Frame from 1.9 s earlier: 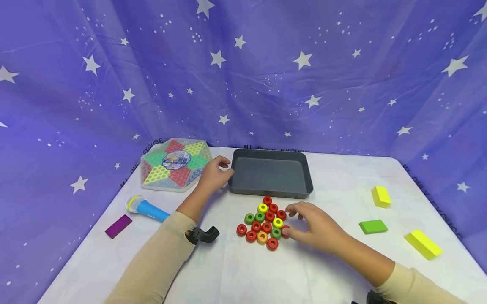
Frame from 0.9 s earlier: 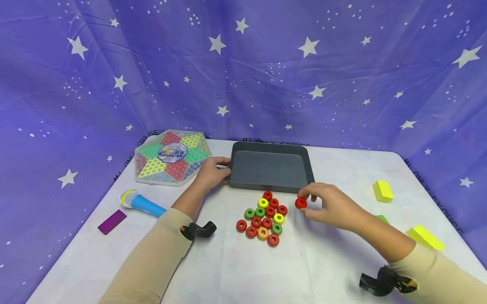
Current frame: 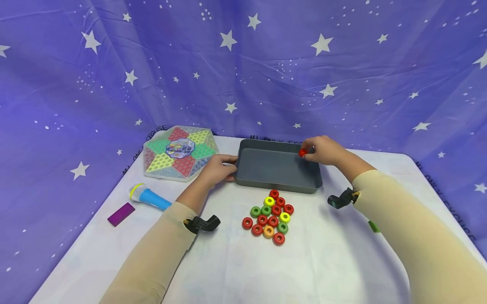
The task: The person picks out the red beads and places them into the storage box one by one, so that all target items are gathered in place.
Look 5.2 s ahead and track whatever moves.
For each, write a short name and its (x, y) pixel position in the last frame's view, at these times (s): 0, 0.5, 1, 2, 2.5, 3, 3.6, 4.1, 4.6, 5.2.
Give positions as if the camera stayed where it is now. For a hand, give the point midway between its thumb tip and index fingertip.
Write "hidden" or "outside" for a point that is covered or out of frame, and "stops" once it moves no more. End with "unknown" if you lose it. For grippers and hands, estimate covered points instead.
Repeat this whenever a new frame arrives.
red bead: (288, 209) (288, 209) (288, 209) (293, 204) (296, 162) (289, 152) (287, 156) stops
red bead: (280, 202) (280, 202) (280, 202) (280, 202) (280, 202) (280, 202) (280, 202) (280, 202) (280, 201) (287, 168)
right hand: (306, 155) (303, 158) (299, 157) (295, 208) (299, 165) (292, 153) (290, 148) (295, 185) (282, 204) (290, 173)

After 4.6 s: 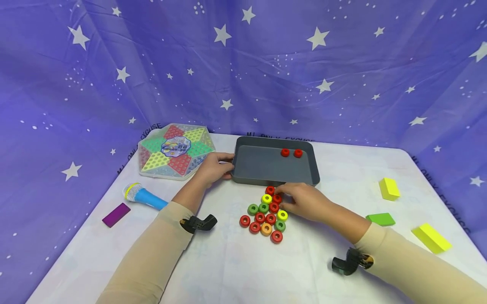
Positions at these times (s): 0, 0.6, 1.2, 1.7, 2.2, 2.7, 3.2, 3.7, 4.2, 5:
red bead: (277, 198) (284, 165) (273, 151) stops
red bead: (274, 208) (274, 208) (274, 208) (274, 208) (274, 208) (272, 209) (278, 182) (266, 146) (260, 153) (260, 154)
green bead: (280, 225) (280, 225) (280, 225) (280, 225) (280, 225) (280, 236) stops
right hand: (280, 202) (287, 170) (276, 152) (277, 149) (279, 199) (274, 214) (279, 187) (269, 149) (264, 154) (275, 183)

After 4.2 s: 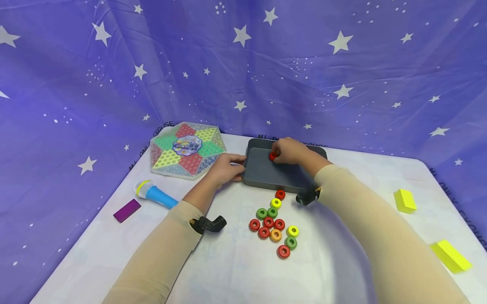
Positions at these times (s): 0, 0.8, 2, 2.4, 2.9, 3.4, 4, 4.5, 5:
red bead: (280, 194) (280, 194) (285, 177) (266, 153) (260, 154) stops
red bead: (279, 225) (279, 225) (279, 225) (279, 225) (279, 225) (279, 225) (280, 224) (286, 207) (268, 169)
right hand: (276, 158) (289, 188) (286, 184) (269, 158) (261, 157) (270, 160) (282, 228) (287, 212) (269, 173)

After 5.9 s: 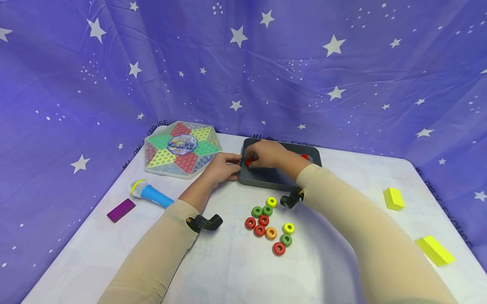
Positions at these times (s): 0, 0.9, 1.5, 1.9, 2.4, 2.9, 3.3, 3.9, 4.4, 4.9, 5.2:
red bead: (264, 220) (264, 220) (263, 220) (272, 188) (267, 159) (259, 164) stops
red bead: (259, 231) (259, 231) (259, 231) (259, 231) (259, 231) (259, 231) (259, 231) (259, 232) (264, 223) (277, 176) (277, 165)
right hand: (250, 163) (267, 224) (266, 227) (273, 195) (268, 162) (259, 166) (262, 160) (261, 239) (264, 229) (278, 180) (278, 167)

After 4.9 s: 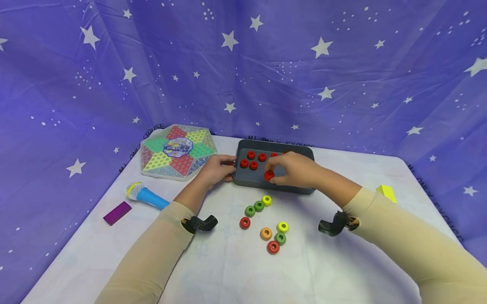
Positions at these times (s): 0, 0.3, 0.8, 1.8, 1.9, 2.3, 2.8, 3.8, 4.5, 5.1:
red bead: (269, 176) (270, 165) (266, 165) stops
red bead: (245, 223) (245, 223) (245, 223) (245, 223) (244, 223) (250, 218) (277, 175) (276, 165) stops
right hand: (270, 180) (271, 167) (266, 168) (248, 229) (248, 230) (252, 226) (278, 180) (277, 167) (281, 222) (275, 254)

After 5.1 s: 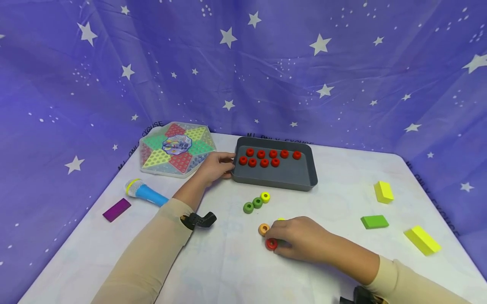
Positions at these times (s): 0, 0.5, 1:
red bead: (272, 244) (278, 214) (293, 163)
right hand: (273, 250) (280, 220) (295, 166)

